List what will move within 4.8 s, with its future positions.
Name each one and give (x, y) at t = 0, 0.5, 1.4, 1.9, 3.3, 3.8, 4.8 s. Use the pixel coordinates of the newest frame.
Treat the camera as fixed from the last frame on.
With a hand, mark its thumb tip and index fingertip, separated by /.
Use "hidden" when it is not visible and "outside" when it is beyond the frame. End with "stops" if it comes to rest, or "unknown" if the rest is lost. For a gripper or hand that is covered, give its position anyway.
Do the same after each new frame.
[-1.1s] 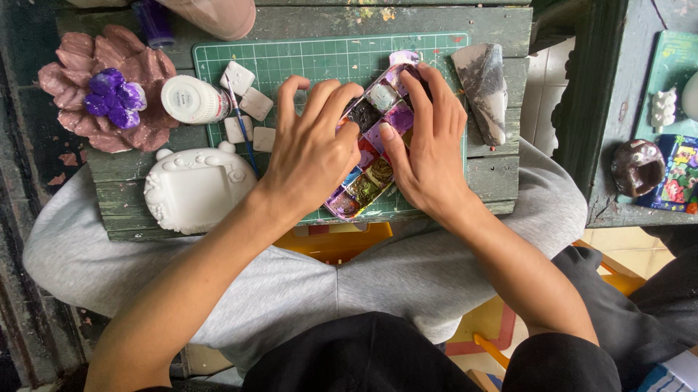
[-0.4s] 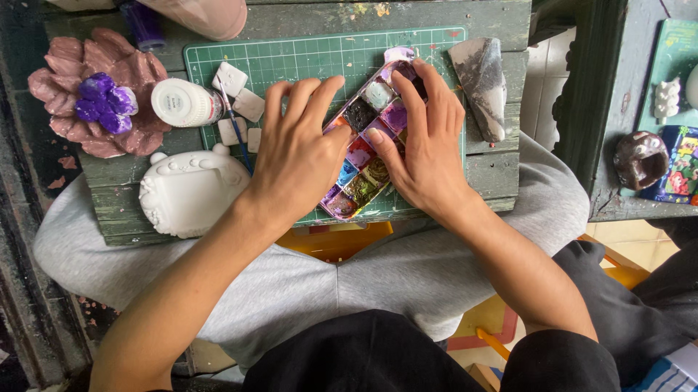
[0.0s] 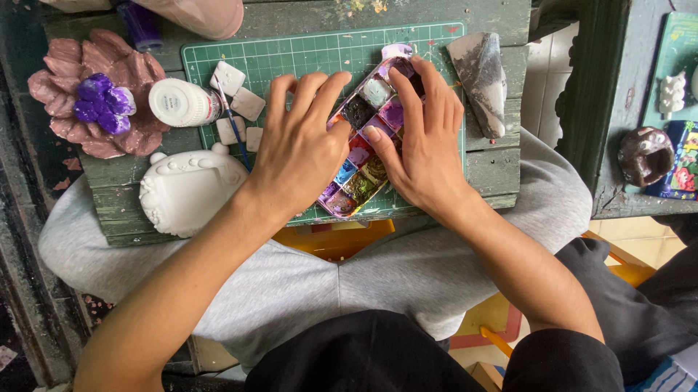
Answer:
left hand: (339, 135)/(333, 127) (336, 136)/(331, 128) (336, 138)/(330, 131) (332, 129)/(328, 114) (352, 179)/(368, 169) (272, 155)/(291, 131) (274, 140)/(295, 116)

